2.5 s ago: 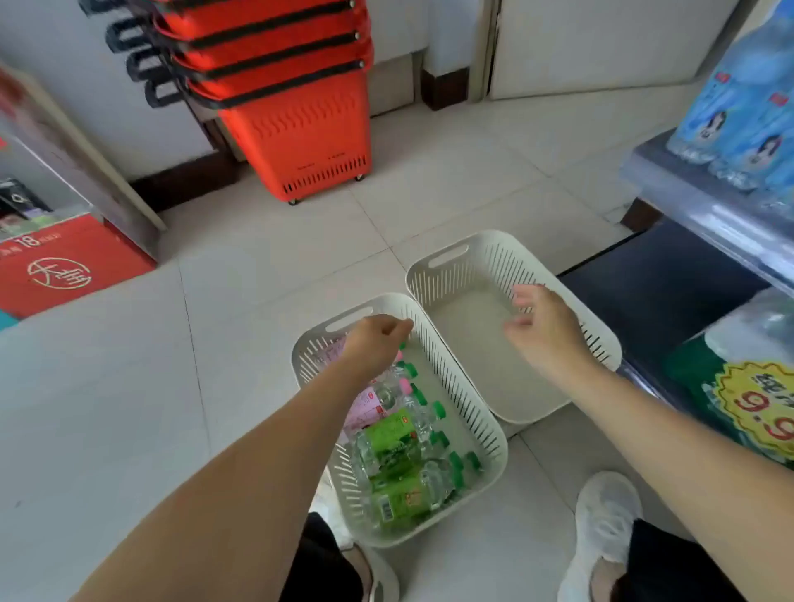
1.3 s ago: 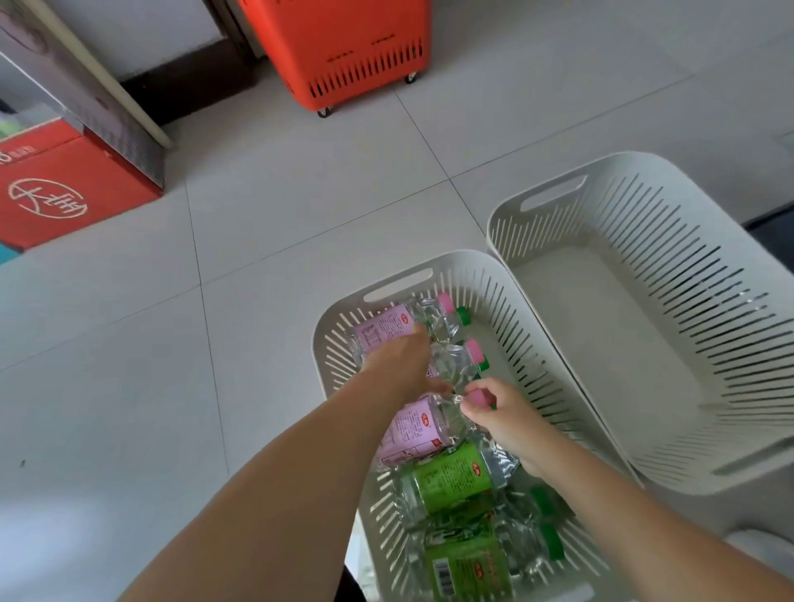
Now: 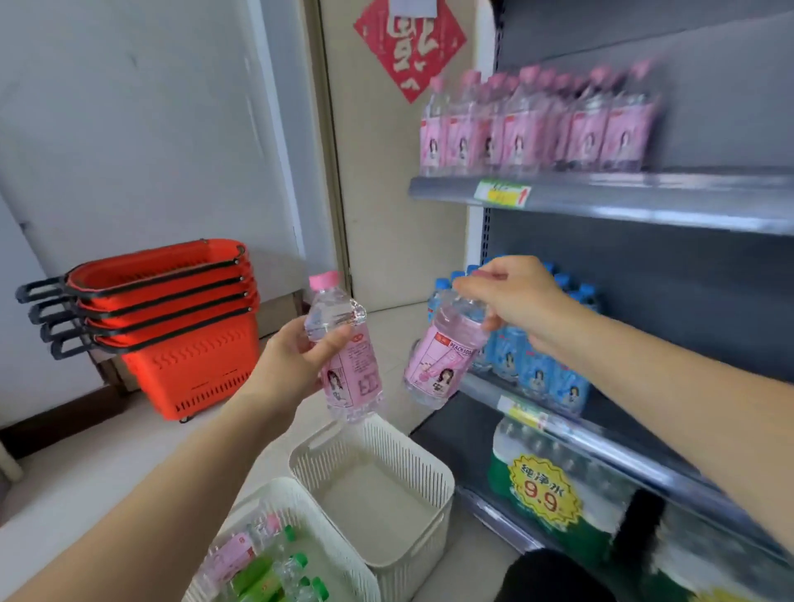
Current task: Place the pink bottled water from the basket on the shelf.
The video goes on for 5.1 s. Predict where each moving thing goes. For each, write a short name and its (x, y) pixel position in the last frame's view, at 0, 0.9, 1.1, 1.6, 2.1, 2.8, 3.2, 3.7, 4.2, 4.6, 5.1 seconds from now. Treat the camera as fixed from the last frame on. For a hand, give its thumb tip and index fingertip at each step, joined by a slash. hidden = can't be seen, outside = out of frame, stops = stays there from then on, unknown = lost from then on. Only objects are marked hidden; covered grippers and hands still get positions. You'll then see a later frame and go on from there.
pink-label water bottle: (344, 350) (507, 84) (510, 104) (507, 129) (498, 129) stops
pink-label water bottle: (447, 348) (617, 85) (618, 107) (605, 118) (574, 128) (530, 129) stops
pink-label water bottle: (238, 550) (238, 550) (238, 550) (238, 550) (238, 550) (238, 550) (238, 550) (238, 550) (238, 550) (251, 539) (258, 547)
left hand: (348, 329)/(345, 321) (539, 44)/(497, 46) (535, 70)/(492, 62) (530, 105)/(485, 92) (517, 142)/(475, 127) (502, 156)/(478, 128) (420, 207)/(417, 202) (259, 460)/(260, 464) (230, 534)/(226, 519) (242, 559)/(233, 527) (247, 568)/(246, 529)
right hand: (452, 284)/(463, 291) (617, 23)/(637, 39) (615, 47)/(633, 66) (589, 83)/(617, 67) (552, 180)/(577, 144) (507, 166)/(538, 151) (527, 141)/(551, 106) (361, 426)/(362, 408) (300, 514)/(299, 500) (292, 537)/(296, 528) (288, 563)/(292, 552)

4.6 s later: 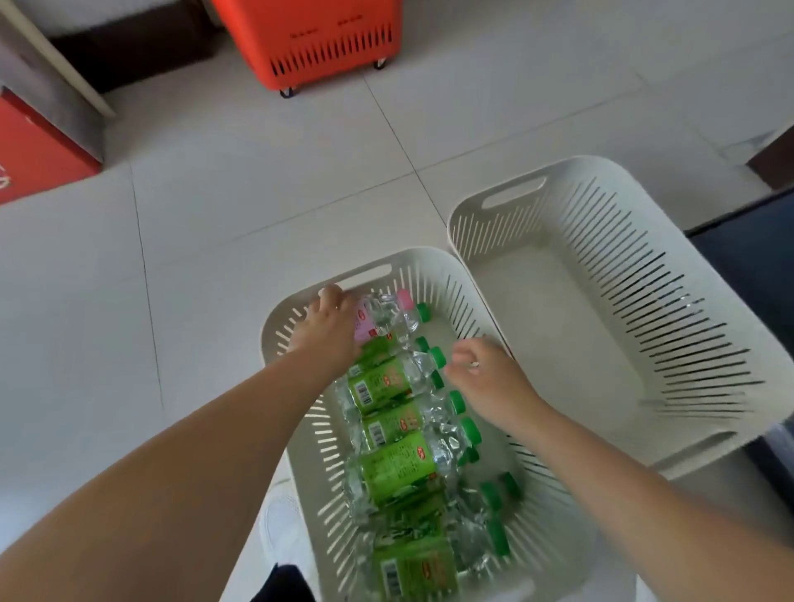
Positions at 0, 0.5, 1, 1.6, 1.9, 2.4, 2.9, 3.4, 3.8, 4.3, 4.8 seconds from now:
pink-label water bottle: (375, 317) (384, 333) (424, 318) (709, 368) hidden hidden hidden hidden hidden hidden hidden
left hand: (360, 340)/(350, 290) (367, 356)/(369, 303) (433, 361)/(416, 296) (727, 442)/(676, 308) unknown
right hand: (446, 361)/(448, 339) (429, 384)/(432, 360) (431, 343)/(443, 333) (682, 353)/(648, 323) unknown

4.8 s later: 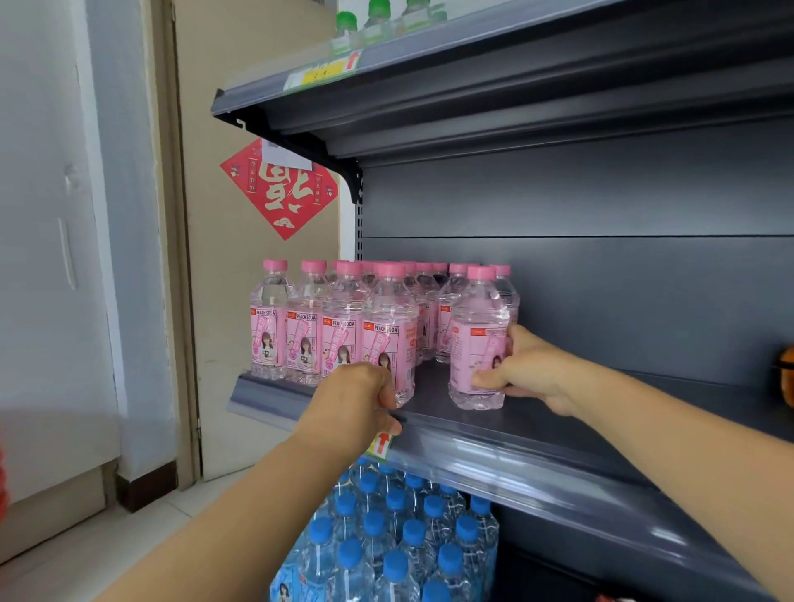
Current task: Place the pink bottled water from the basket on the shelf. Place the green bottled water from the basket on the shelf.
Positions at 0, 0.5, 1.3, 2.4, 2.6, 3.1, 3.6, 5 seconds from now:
pink-label water bottle: (479, 339) (454, 333) (426, 336) (426, 336) (426, 336) (426, 336) (426, 336) hidden
pink-label water bottle: (506, 303) (506, 303) (494, 321) (457, 324) (449, 326) (448, 328) (448, 328) hidden
left hand: (400, 424)/(390, 408) (399, 427)/(390, 411) (399, 430)/(389, 412) (444, 260)/(433, 226) (437, 275)/(424, 260) (433, 276)/(424, 267) (445, 264)/(430, 223) outside
right hand: (471, 388)/(476, 343) (442, 385)/(458, 345) (504, 325)/(515, 297) (442, 336)/(448, 313) (464, 341)/(444, 319) (462, 299)/(466, 283) (473, 295)/(471, 269) outside

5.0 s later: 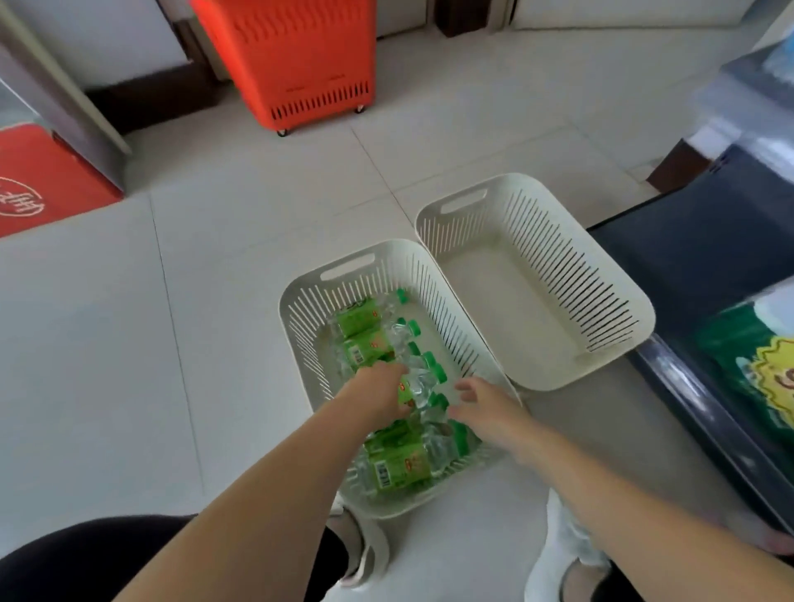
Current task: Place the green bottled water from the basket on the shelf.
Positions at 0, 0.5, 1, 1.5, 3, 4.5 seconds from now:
green-label water bottle: (401, 391) (396, 388) (389, 365) (404, 349) hidden hidden
green-label water bottle: (407, 462) (406, 458) (409, 429) (493, 388) hidden hidden
left hand: (410, 408)/(404, 362) (395, 419)/(386, 366) (404, 398)/(376, 345) (438, 391)/(420, 366) unknown
right hand: (442, 407)/(450, 380) (444, 442)/(441, 435) (432, 397)/(431, 384) (531, 318)/(523, 309) unknown

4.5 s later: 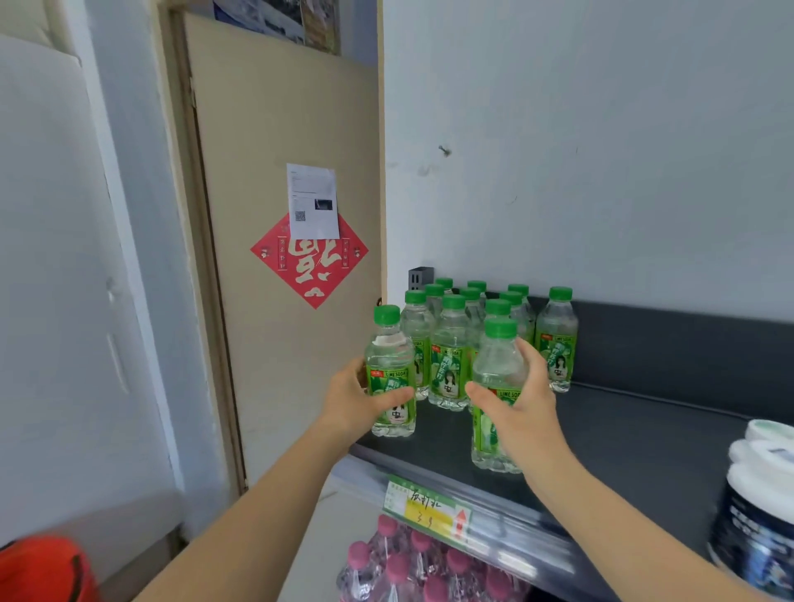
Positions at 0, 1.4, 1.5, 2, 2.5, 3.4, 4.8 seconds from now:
green-label water bottle: (390, 372) (394, 341) stops
green-label water bottle: (499, 396) (368, 373) stops
left hand: (412, 394)/(394, 366) (351, 398)/(363, 377) (346, 400)/(360, 375) outside/(192, 590) outside outside outside
right hand: (464, 380)/(509, 330) (351, 391)/(391, 353) (346, 394)/(386, 358) outside outside outside outside

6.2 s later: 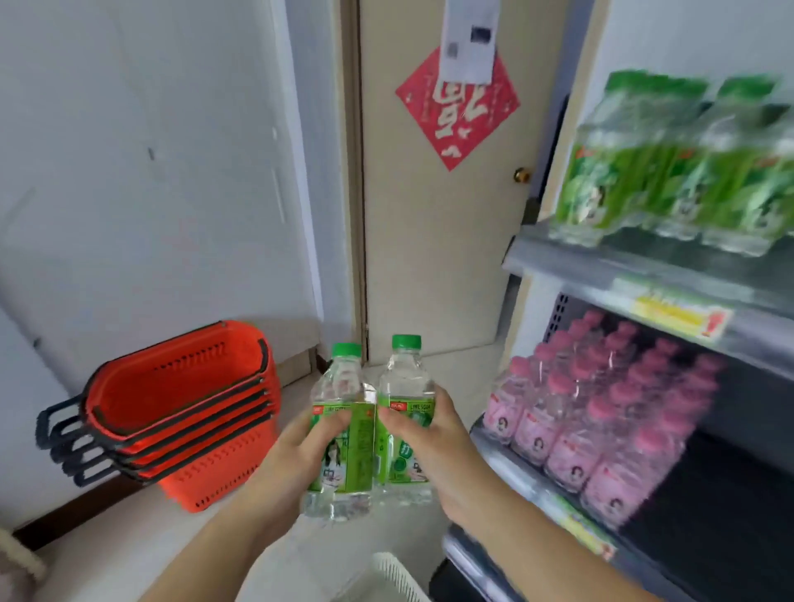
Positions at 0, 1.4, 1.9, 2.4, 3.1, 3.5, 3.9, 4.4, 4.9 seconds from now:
green-label water bottle: (340, 434) (706, 177) (699, 168) (721, 135) (721, 135) hidden hidden hidden hidden
green-label water bottle: (404, 421) (779, 221) (761, 225) (655, 203) (643, 191) (643, 191) hidden hidden hidden
left hand: (350, 416)/(365, 410) (743, 181)/(656, 146) (729, 176)/(645, 143) (605, 201)/(607, 193) (517, 283)/(519, 280) (382, 443)/(386, 442) outside outside outside
right hand: (380, 413)/(399, 384) outside (780, 222)/outside (667, 201)/(730, 155) (635, 191)/(705, 162) (433, 479)/(427, 442) outside outside outside

